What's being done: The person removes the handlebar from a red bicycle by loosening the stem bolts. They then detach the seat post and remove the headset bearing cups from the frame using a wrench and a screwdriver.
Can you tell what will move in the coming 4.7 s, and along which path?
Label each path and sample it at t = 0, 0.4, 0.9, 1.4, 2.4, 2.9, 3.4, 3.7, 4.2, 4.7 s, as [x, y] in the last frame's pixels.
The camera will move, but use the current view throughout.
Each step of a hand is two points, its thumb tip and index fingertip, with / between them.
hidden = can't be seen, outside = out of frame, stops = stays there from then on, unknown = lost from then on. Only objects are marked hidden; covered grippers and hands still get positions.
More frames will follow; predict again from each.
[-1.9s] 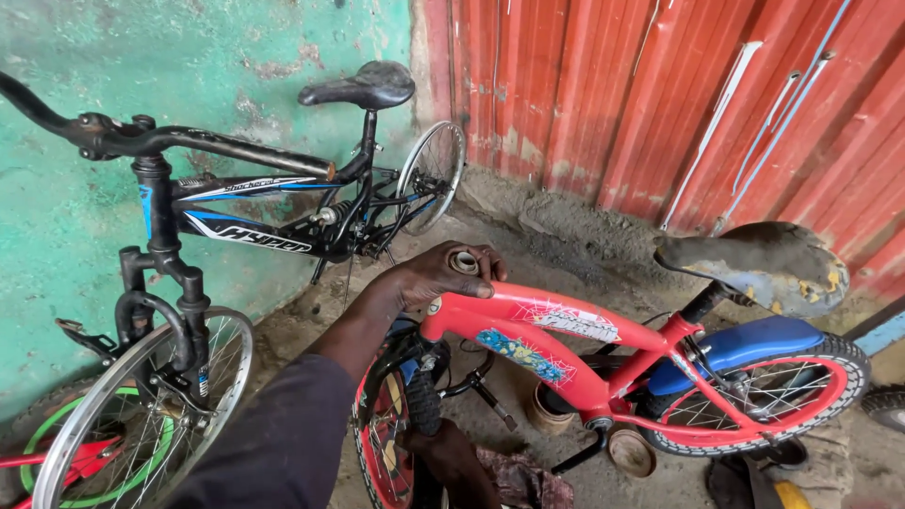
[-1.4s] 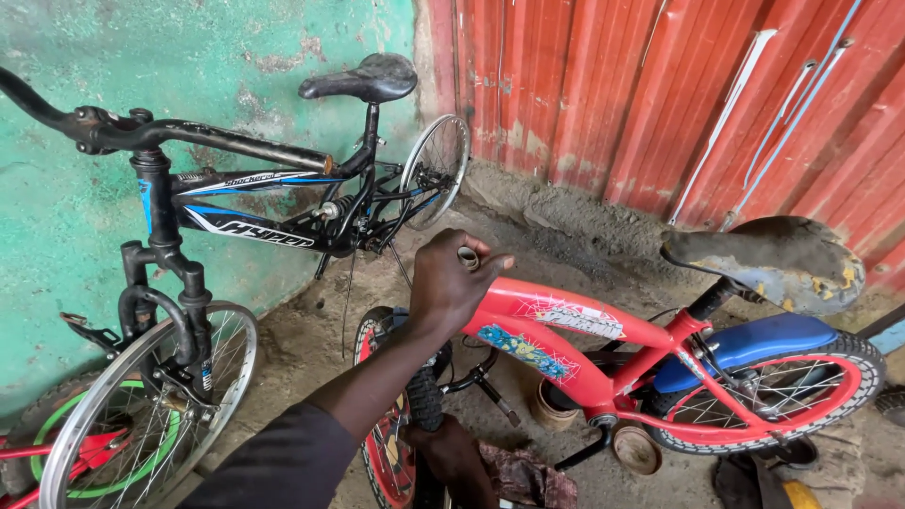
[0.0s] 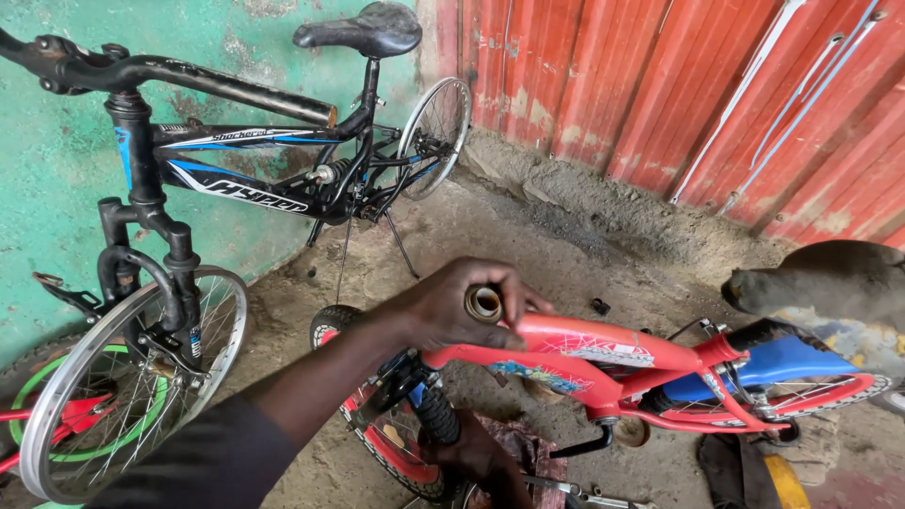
threaded metal headset ring: [485, 303] [486, 292] [492, 317] [484, 293] [493, 263] [493, 256] [501, 258] [499, 258] stops
left hand: [514, 354]/[502, 322] [524, 296]/[500, 304] [509, 376]/[497, 348] [526, 317]/[500, 303] [471, 265]/[471, 260] [476, 268]/[495, 257] [474, 274]/[491, 258] stops

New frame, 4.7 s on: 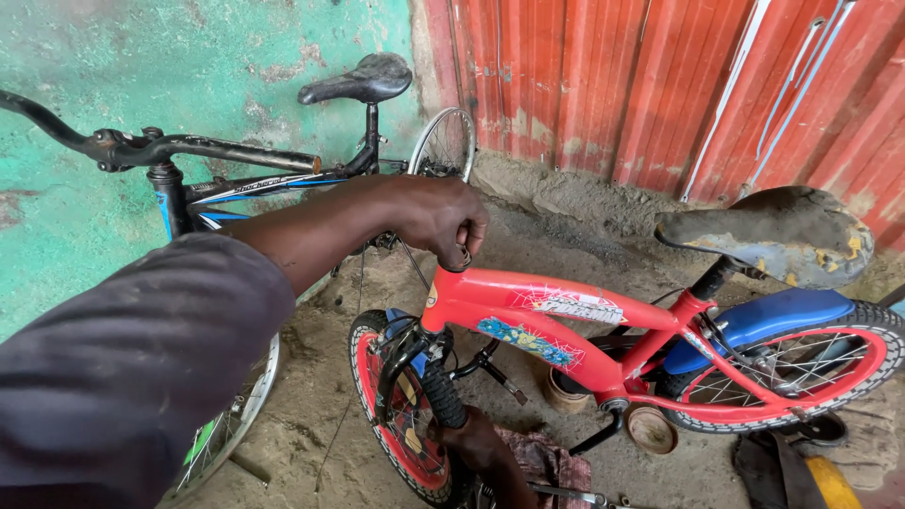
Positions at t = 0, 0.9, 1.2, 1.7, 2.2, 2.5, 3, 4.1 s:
red child's bicycle: [590, 363] [588, 359] [590, 362] [587, 360] [587, 361] [587, 360] [588, 361] [567, 368]
left hand: [449, 273]/[459, 256] [450, 266]/[462, 253] [446, 264]/[464, 253] [444, 270]/[458, 254] [442, 268]/[451, 257] [434, 244]/[460, 250] [446, 256]/[463, 250] [449, 260]/[465, 250]
right hand: [434, 435]/[433, 433] [432, 435]/[434, 432] [431, 435]/[433, 430] [431, 436]/[434, 432] [430, 435]/[432, 432] [430, 434]/[434, 432] [430, 433]/[432, 431] [471, 443]/[465, 447]

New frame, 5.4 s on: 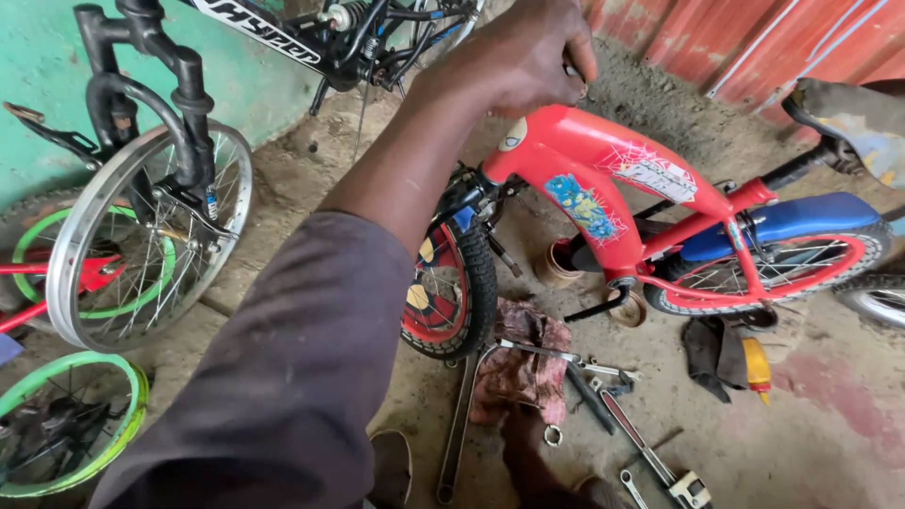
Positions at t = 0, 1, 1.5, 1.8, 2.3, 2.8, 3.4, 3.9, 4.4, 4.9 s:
red child's bicycle: [611, 229] [629, 252] [653, 224] [659, 228] [664, 243] [660, 248] [670, 227] [654, 224] [649, 247] [655, 240]
threaded metal headset ring: [574, 82] [559, 105] [563, 100] [571, 103] [568, 107] [565, 104] [565, 101] [557, 102] [559, 108] [557, 112]
thin metal screwdriver rod: hidden hidden [654, 160] [652, 155] [613, 134] [597, 130] [600, 134] [571, 125] [570, 167] [611, 132]
left hand: [567, 101]/[584, 83] [554, 113]/[579, 99] [557, 103]/[579, 80] [562, 107]/[582, 85] [560, 111]/[579, 91] [559, 112]/[579, 87] [549, 84]/[578, 79] [546, 85]/[573, 79] [555, 103]/[571, 91] [553, 125]/[559, 98]
right hand: [512, 401]/[506, 399] [597, 395]/[582, 401] [682, 178]/[651, 167] [668, 157]/[642, 141] [623, 157]/[611, 124] [612, 170]/[595, 131] [620, 151]/[606, 159] [587, 145]/[563, 162] [576, 191]/[548, 200] [625, 150]/[612, 140]

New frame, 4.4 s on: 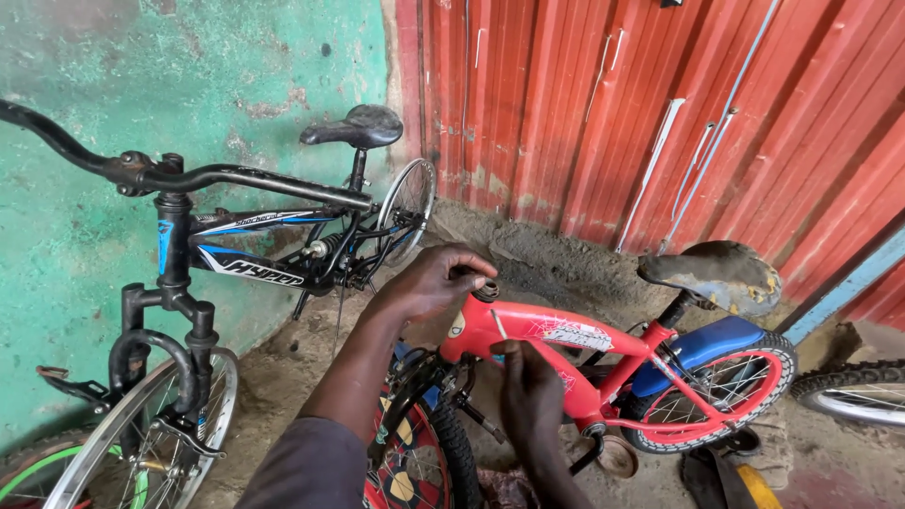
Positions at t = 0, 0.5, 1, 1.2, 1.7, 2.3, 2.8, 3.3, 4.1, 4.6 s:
thin metal screwdriver rod: [502, 329] [523, 303] [507, 299] [509, 298] [510, 295] [507, 306] [508, 299] [516, 307] [496, 309] [513, 300]
right hand: [509, 347]/[492, 356] [535, 314]/[526, 308] [525, 311]/[509, 305] [526, 312]/[510, 307] [523, 297]/[514, 322] [525, 317]/[509, 340] [524, 304]/[514, 332] [526, 321]/[522, 332] [498, 325]/[485, 338] [519, 313]/[518, 315]

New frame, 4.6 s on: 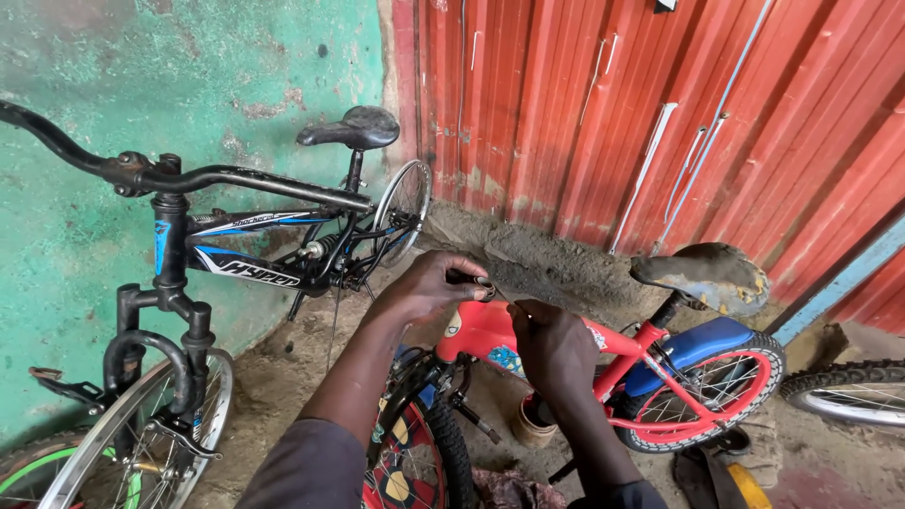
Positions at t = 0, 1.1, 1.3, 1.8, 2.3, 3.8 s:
thin metal screwdriver rod: [508, 301] [507, 311] [503, 310] [493, 313] [491, 306] [501, 315]
right hand: [514, 314]/[513, 316] [516, 326]/[520, 325] [509, 326]/[516, 328] [497, 338]/[493, 326] [505, 316]/[497, 325] [511, 329]/[495, 347]

